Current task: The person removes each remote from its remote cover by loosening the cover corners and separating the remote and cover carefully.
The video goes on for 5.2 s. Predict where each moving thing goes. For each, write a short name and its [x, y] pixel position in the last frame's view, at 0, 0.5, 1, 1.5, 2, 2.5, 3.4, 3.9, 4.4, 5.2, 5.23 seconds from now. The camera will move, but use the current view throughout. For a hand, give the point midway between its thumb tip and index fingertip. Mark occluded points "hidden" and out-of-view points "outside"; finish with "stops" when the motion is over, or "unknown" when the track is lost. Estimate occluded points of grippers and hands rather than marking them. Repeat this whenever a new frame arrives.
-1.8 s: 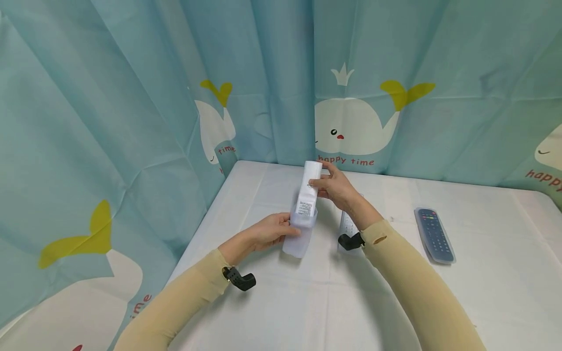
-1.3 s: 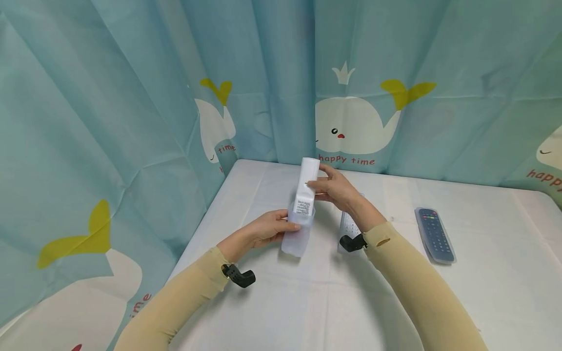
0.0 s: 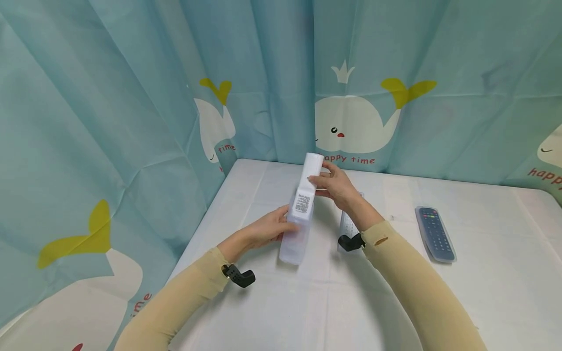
white remote control: [306, 186] [308, 183] [307, 185] [309, 186] [309, 185] [314, 178] [325, 169] [310, 174] [295, 188] [293, 208] [293, 208]
translucent silicone remote cover: [296, 233] [293, 232] [291, 238] [289, 238] [290, 237] [288, 235] [278, 227] [267, 225] [262, 224] [256, 220] [256, 220]
left hand: [300, 219] [298, 219] [297, 216] [294, 218] [293, 219] [291, 219] [279, 216] [267, 214] [260, 213] [254, 208] [254, 208]
right hand: [313, 170] [313, 170] [313, 172] [314, 175] [313, 178] [320, 170] [329, 166] [314, 176] [302, 191] [299, 208] [299, 209]

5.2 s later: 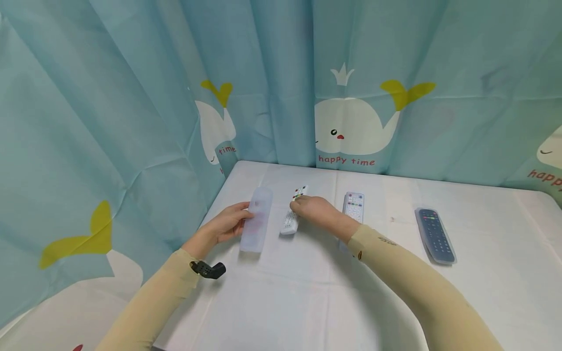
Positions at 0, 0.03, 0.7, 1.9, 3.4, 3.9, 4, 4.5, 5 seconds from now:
translucent silicone remote cover: [256, 221] [256, 221] [258, 219] [265, 209] [262, 213] [263, 206] stops
left hand: [254, 210] [254, 209] [258, 207] [265, 197] [263, 186] [299, 189] [305, 190] [326, 198] [340, 207]
right hand: [299, 209] [299, 210] [298, 216] [334, 216] [361, 219] [368, 213] [369, 210] stops

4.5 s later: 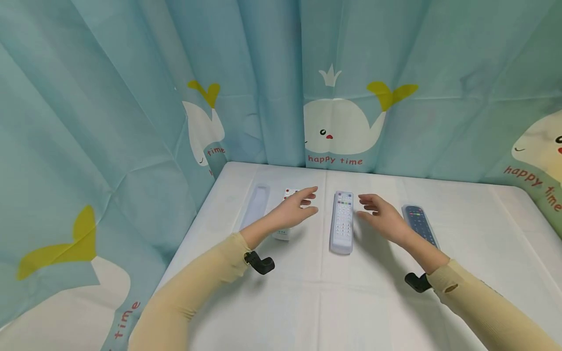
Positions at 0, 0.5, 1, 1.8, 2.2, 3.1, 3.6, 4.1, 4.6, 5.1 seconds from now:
white remote control: [342, 222] [342, 222] [342, 222] [343, 222] [344, 221] [341, 212] [341, 208] [341, 206] [342, 201] [343, 196]
translucent silicone remote cover: [342, 225] [342, 225] [342, 225] [344, 224] [345, 223] [342, 214] [342, 210] [342, 208] [342, 203] [344, 198]
left hand: [317, 198] [330, 206] [330, 215] [337, 222] [338, 222] [334, 211] [335, 209] [335, 205] [336, 203] [336, 198]
right hand: [359, 204] [357, 206] [357, 211] [351, 216] [351, 218] [348, 207] [348, 205] [348, 203] [348, 201] [349, 198]

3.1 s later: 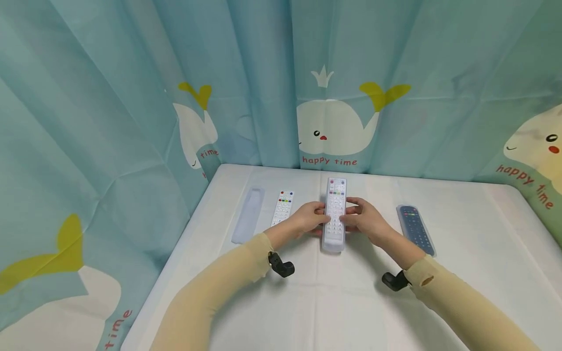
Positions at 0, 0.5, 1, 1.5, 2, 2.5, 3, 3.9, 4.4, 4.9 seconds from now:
white remote control: [335, 214] [335, 211] [335, 208] [336, 204] [337, 199] [336, 200] [337, 200] [338, 218] [334, 239] [334, 251]
translucent silicone remote cover: [335, 217] [335, 214] [335, 211] [336, 206] [337, 202] [336, 203] [337, 203] [337, 220] [334, 242] [334, 254]
left hand: [329, 212] [330, 210] [330, 207] [330, 204] [331, 200] [330, 201] [330, 201] [327, 220] [329, 238] [331, 251]
right hand: [343, 208] [342, 206] [342, 204] [343, 202] [343, 200] [342, 201] [343, 202] [342, 222] [339, 235] [342, 243]

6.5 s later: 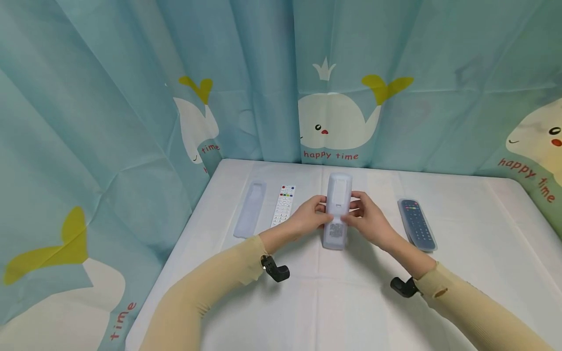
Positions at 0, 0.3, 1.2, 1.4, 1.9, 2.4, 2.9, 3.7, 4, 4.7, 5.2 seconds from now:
left hand: [332, 209] [333, 206] [336, 198] [337, 198] [337, 198] [338, 200] [338, 201] [338, 203] [338, 202] [338, 202] [337, 198]
right hand: [346, 205] [346, 202] [350, 186] [349, 177] [349, 178] [352, 179] [351, 179] [345, 187] [345, 190] [346, 197] [344, 199]

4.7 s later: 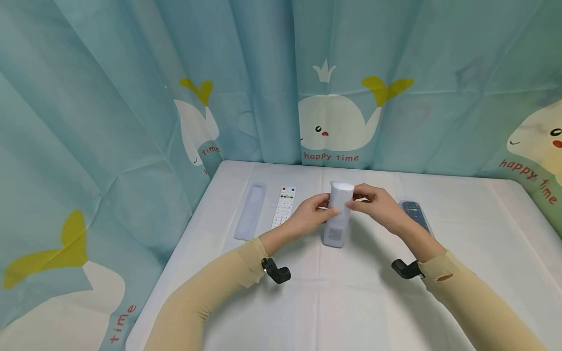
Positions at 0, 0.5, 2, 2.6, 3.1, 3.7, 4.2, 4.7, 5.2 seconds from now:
left hand: [338, 203] [338, 200] [331, 182] [329, 191] [328, 197] [327, 201] [328, 204] stops
right hand: [346, 199] [345, 201] [344, 205] [342, 205] [348, 202] [347, 206] [350, 208] [350, 213] [348, 213]

